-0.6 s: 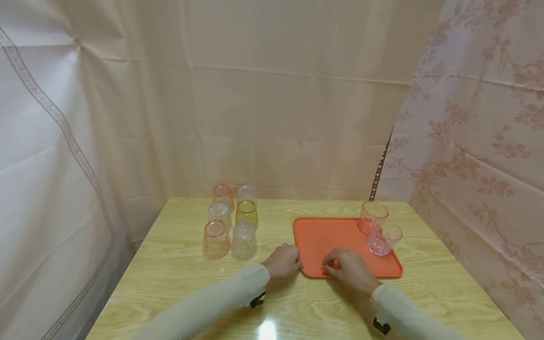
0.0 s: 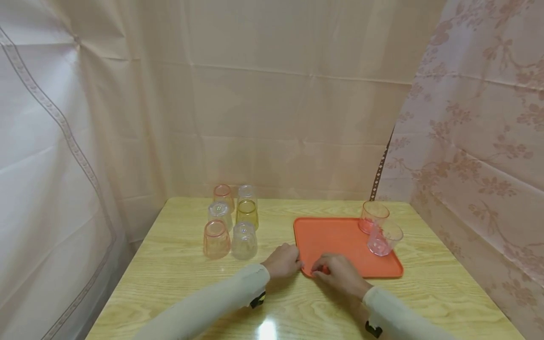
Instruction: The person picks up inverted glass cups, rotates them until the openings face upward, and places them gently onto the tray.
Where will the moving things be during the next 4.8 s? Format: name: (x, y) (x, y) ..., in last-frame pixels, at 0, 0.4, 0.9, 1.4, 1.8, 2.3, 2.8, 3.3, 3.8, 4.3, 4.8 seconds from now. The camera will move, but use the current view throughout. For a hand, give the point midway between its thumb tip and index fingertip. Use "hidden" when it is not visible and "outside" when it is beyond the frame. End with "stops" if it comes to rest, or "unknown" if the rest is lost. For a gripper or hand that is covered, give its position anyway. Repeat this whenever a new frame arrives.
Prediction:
clear glass cup: (244, 241) (244, 241) (244, 241) (244, 241) (245, 238) (247, 234) (247, 233) (246, 235) (249, 240) (254, 242) (258, 241)
left hand: (300, 266) (300, 266) (291, 253) (276, 238) (258, 232) (253, 230) (252, 232) (252, 234) (254, 235) (258, 234) (262, 234)

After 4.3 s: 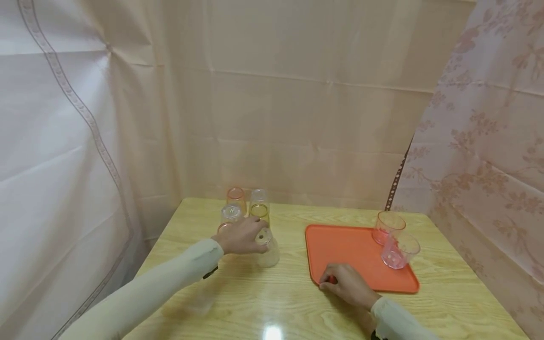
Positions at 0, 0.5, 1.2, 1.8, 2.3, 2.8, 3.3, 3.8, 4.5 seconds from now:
clear glass cup: (267, 246) (272, 246) (281, 247) (289, 249) (291, 249) (296, 249) (308, 247) (323, 241) (342, 231)
left hand: (269, 238) (273, 238) (279, 240) (287, 243) (291, 245) (292, 245) (290, 253) (295, 268) (306, 274)
right hand: (319, 285) (320, 286) (319, 285) (312, 274) (312, 260) (315, 254) (324, 249) (337, 243) (355, 236)

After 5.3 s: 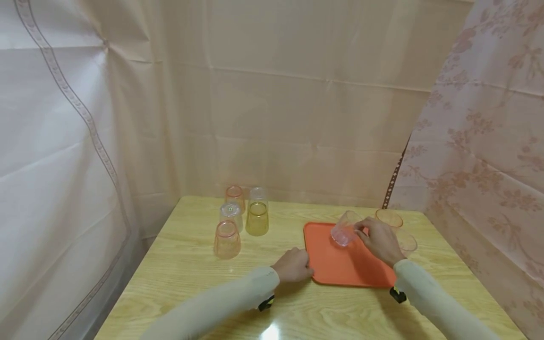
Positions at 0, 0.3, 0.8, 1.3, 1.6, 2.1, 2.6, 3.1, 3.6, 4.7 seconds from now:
clear glass cup: (345, 229) (348, 227) (354, 225) (358, 225) stops
left hand: (308, 272) (310, 273) (310, 274) (310, 275) (310, 275) (311, 274) (310, 274) (309, 272) (307, 271) (296, 260)
right hand: (355, 231) (357, 229) (360, 226) (363, 226) (363, 226) (362, 226) (357, 224) (343, 240) (328, 257) (318, 282)

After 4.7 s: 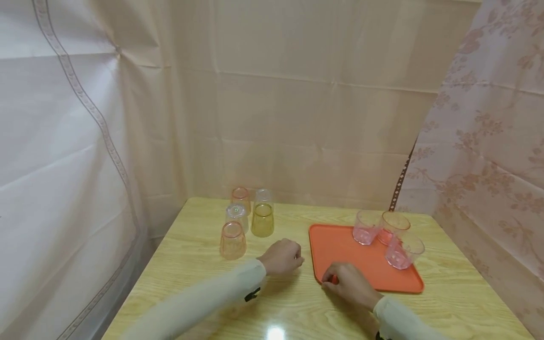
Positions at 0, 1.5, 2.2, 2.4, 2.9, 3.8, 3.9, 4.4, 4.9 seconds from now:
pink glass cup: (233, 241) (233, 241) (235, 241) (234, 241) (234, 241) (245, 243) (246, 242) (257, 244) (267, 246)
left hand: (301, 261) (246, 228) (240, 232) (238, 232) (238, 233) (247, 232) (249, 232) (258, 236) (265, 240)

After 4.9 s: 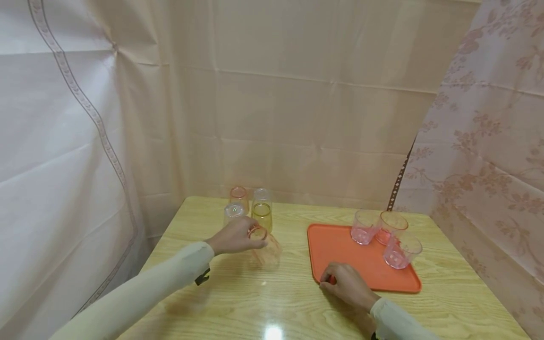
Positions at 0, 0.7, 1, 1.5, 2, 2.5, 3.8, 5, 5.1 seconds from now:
pink glass cup: (265, 246) (279, 250) (284, 251) (293, 253) (298, 253) (309, 252) (335, 242) (356, 248) (358, 248)
left hand: (264, 239) (277, 241) (282, 243) (291, 245) (293, 250) (295, 255) (308, 274) (312, 271) (312, 271)
right hand: (321, 284) (318, 281) (315, 278) (314, 269) (318, 259) (324, 256) (346, 249) (367, 251) (368, 252)

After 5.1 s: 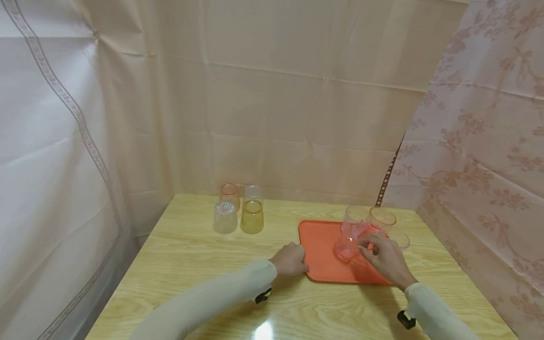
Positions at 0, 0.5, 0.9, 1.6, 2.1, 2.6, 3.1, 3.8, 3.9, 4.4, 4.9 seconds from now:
pink glass cup: (349, 245) (360, 244) (361, 243) stops
left hand: (304, 268) (305, 269) (305, 270) (305, 269) (305, 269) (304, 268) (304, 267) (300, 265) (298, 262) (278, 236) (253, 216)
right hand: (359, 248) (365, 247) (365, 248) (364, 247) (356, 245) (339, 256) (323, 272) (314, 281) stops

